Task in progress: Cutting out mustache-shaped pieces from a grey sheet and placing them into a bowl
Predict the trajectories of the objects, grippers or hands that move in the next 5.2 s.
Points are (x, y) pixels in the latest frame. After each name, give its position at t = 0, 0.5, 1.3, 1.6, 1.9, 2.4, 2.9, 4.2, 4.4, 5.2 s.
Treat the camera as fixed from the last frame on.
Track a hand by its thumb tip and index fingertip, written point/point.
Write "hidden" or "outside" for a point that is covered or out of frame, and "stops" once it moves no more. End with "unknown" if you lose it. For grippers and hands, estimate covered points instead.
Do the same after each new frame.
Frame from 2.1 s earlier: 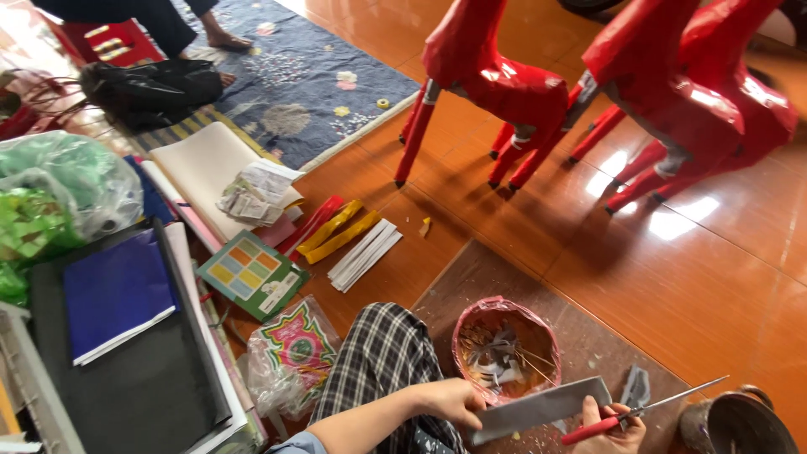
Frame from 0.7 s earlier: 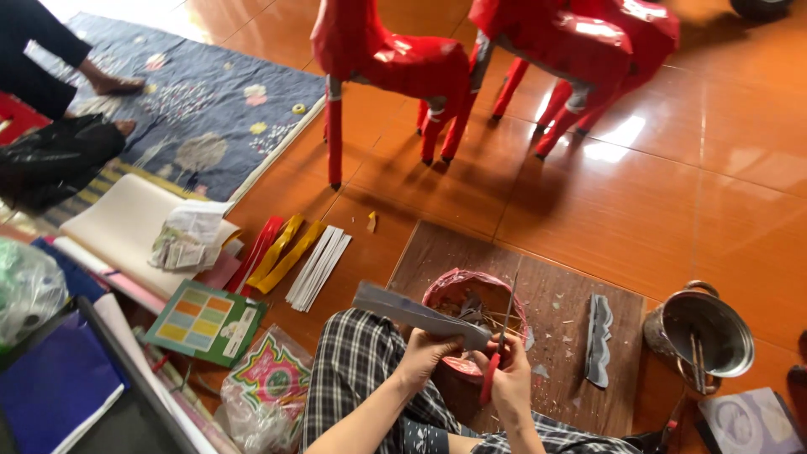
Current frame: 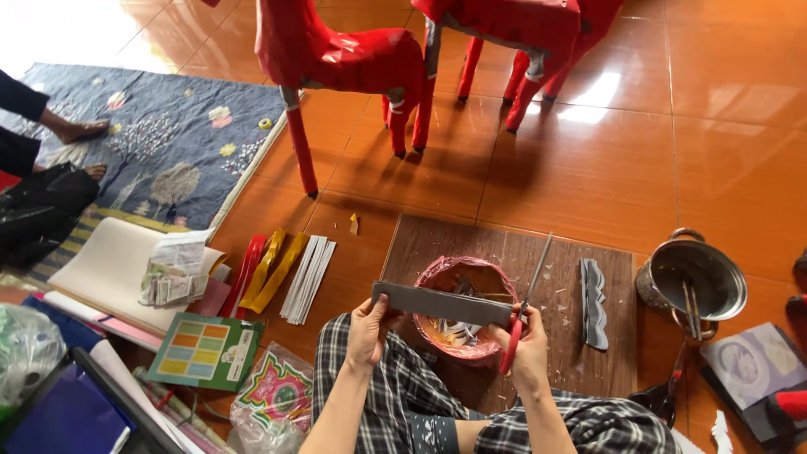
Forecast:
grey paper strip: (441, 304) (408, 319) (388, 290) (396, 296) (400, 300) (405, 278) (420, 253) (466, 243) (463, 245) (426, 269)
red-handled scissors: (522, 310) (489, 316) (464, 336) (465, 332) (467, 332) (466, 331) (466, 330) (461, 340) stops
left hand: (385, 297)/(393, 295) (460, 327)/(456, 325) (445, 279)/(448, 286) (461, 291)/(452, 290) (465, 301)/(455, 296) (470, 297)/(459, 291) (466, 296)/(460, 293) (452, 312)/(452, 285) (447, 317)/(451, 288) (450, 295)/(446, 296)
right hand: (491, 326)/(510, 312) (462, 337)/(477, 316) (453, 347)/(445, 335) (454, 339)/(447, 325) (444, 348)/(442, 342) (443, 346)/(441, 336) (442, 344)/(442, 325) (448, 354)/(444, 343) stops

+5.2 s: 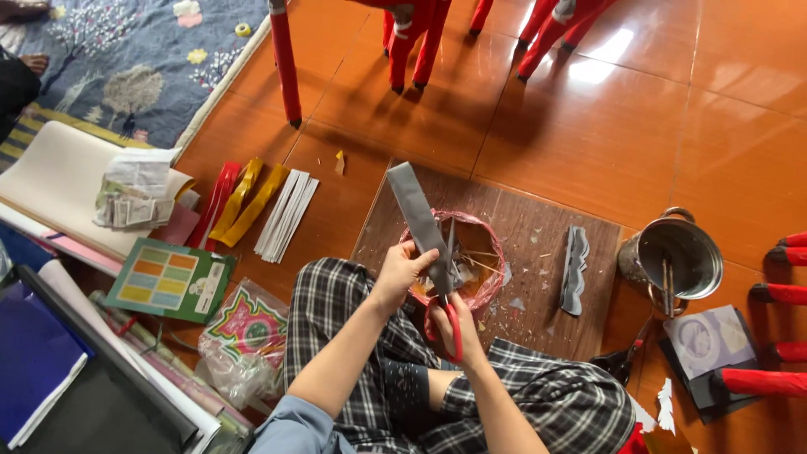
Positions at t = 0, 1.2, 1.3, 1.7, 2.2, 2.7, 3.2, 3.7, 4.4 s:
grey paper strip: (420, 221) (445, 227) (446, 231) (452, 243) (448, 242) (440, 251) (453, 259) (414, 232) (407, 236)
red-handled scissors: (448, 293) (448, 293) (449, 295) (452, 293) (451, 290) (457, 310) (451, 289) (461, 279) (446, 290)
left hand: (442, 251)/(437, 250) (450, 255)/(442, 254) (451, 257)/(444, 259) (451, 274)/(447, 274) (440, 255)/(439, 251) (445, 248)/(445, 243) (452, 257)/(449, 252) (411, 223)/(413, 227) (409, 229)/(406, 232)
right hand: (433, 308)/(427, 299) (432, 303)/(430, 294) (434, 308)/(430, 298) (437, 305)/(432, 293) (444, 303)/(439, 294) (441, 298)/(436, 278) (437, 302)/(438, 308) (448, 286)/(453, 297) (432, 303)/(427, 299)

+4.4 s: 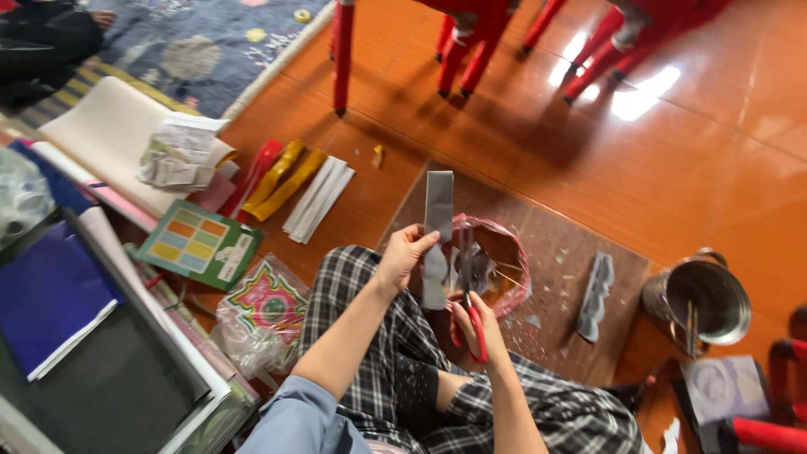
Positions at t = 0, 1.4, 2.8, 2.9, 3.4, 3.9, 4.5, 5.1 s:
grey paper strip: (436, 238) (450, 264) (462, 282) (460, 282) (473, 289) (468, 288) (456, 294) (441, 304)
left hand: (440, 232)/(436, 235) (454, 251)/(447, 267) (455, 247)/(453, 248) (454, 249)/(449, 248) (467, 261)/(465, 261) (473, 256)/(467, 256) (476, 253)/(466, 259) (466, 274)/(460, 277)
right hand: (452, 308)/(447, 304) (449, 307)/(449, 304) (452, 305)/(452, 328) (448, 304)/(450, 325) (450, 305)/(450, 313) (452, 316)/(448, 310) (447, 312)/(452, 283) (452, 317)/(449, 306)

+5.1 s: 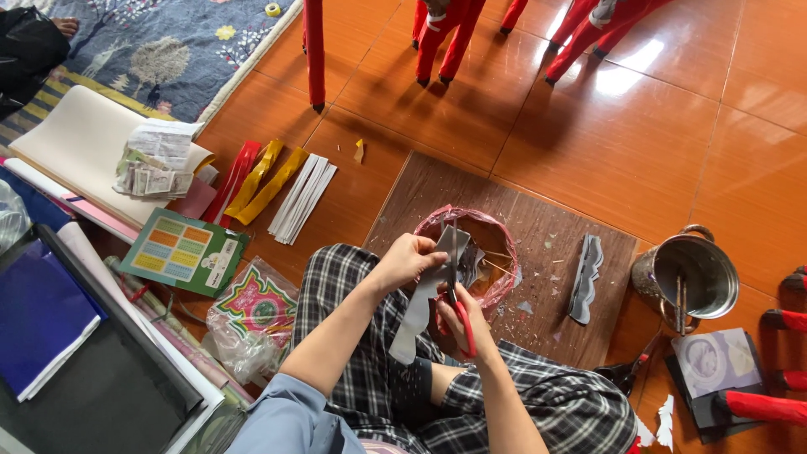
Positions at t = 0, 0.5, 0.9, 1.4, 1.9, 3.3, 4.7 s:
grey paper strip: (426, 293) (424, 286) (456, 300) (451, 293) (433, 256) (437, 273) (444, 270)
red-handled scissors: (455, 295) (459, 295) (462, 297) (459, 288) (464, 285) (476, 272) (499, 277)
left hand: (449, 261)/(444, 264) (448, 246)/(443, 245) (462, 252)/(453, 256) (461, 240)/(456, 242) (451, 245)/(449, 250) (450, 215)/(453, 217) (448, 293)/(452, 279)
right hand: (439, 305)/(435, 294) (444, 305)/(441, 296) (445, 306)/(444, 279) (441, 298)/(448, 278) (449, 296)/(446, 287) (464, 276)/(459, 277) (473, 290)/(483, 272)

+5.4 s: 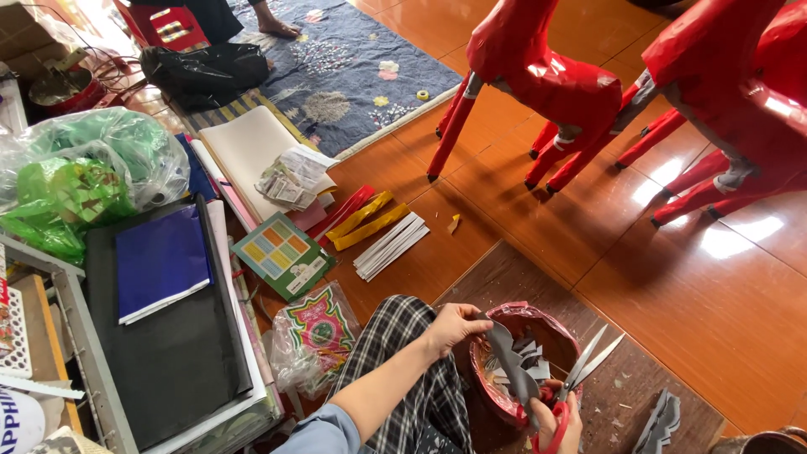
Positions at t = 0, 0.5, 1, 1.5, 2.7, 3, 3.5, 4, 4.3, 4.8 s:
grey paper strip: (513, 367) (495, 359) (497, 350) (461, 280) (513, 326) (513, 325) (523, 325) (521, 321) (527, 320) (548, 343)
red-handled scissors: (565, 392) (548, 386) (554, 385) (532, 393) (513, 388) (515, 390) (519, 392) (524, 393) (528, 392) (514, 388)
left hand: (492, 327)/(487, 324) (514, 386)/(527, 376) (512, 378)/(509, 360) (475, 281)/(469, 288) (532, 339)/(524, 338) (527, 340)/(520, 335) (537, 339)/(528, 332) (519, 300)/(513, 298) (511, 291)/(506, 290) (522, 327)/(522, 323)
right hand: (534, 400)/(547, 384) (518, 401)/(529, 382) (524, 393)/(535, 378) (516, 389)/(517, 381) (494, 390)/(499, 371) (497, 389)/(498, 373) (504, 396)/(506, 380) (504, 396)/(510, 377) (509, 391)/(513, 372) (499, 387)/(499, 376)

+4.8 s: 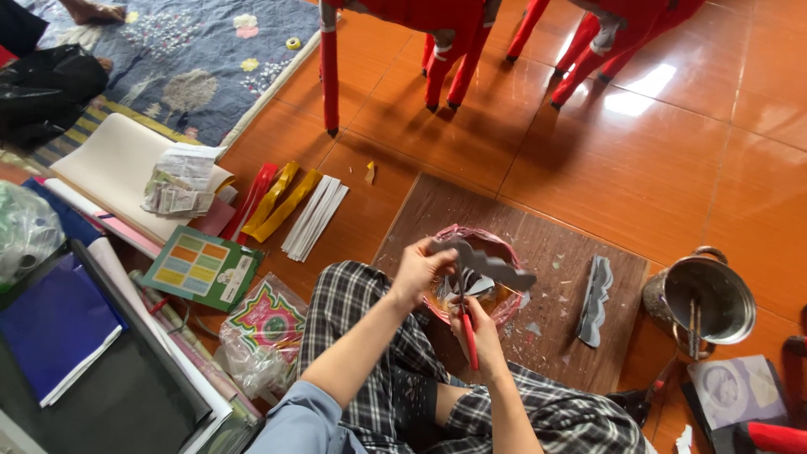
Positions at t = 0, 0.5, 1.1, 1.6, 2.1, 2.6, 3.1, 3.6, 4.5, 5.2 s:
grey paper strip: (482, 261) (483, 263) (483, 264) (478, 282) (474, 277) (468, 232) (465, 275) (482, 276) (595, 306) (595, 306)
red-handled scissors: (464, 313) (473, 308) (475, 302) (467, 313) (473, 312) (533, 340) (512, 294) (517, 282) (547, 310) (552, 320)
left hand: (455, 256)/(454, 252) (472, 267)/(465, 263) (473, 271)/(469, 270) (464, 268)/(461, 260) (467, 265)/(465, 257) (450, 244)/(460, 228) (465, 246)/(470, 239) (480, 297)/(479, 286) (403, 274)/(396, 256) (428, 285)/(427, 263)
right hand: (451, 317)/(449, 308) (458, 318)/(461, 312) (462, 318)/(463, 308) (448, 315)/(447, 305) (457, 317)/(456, 303) (513, 339)/(516, 319) (487, 297)/(497, 279) (486, 286)/(502, 275) (537, 302)/(546, 297) (518, 315)/(531, 310)

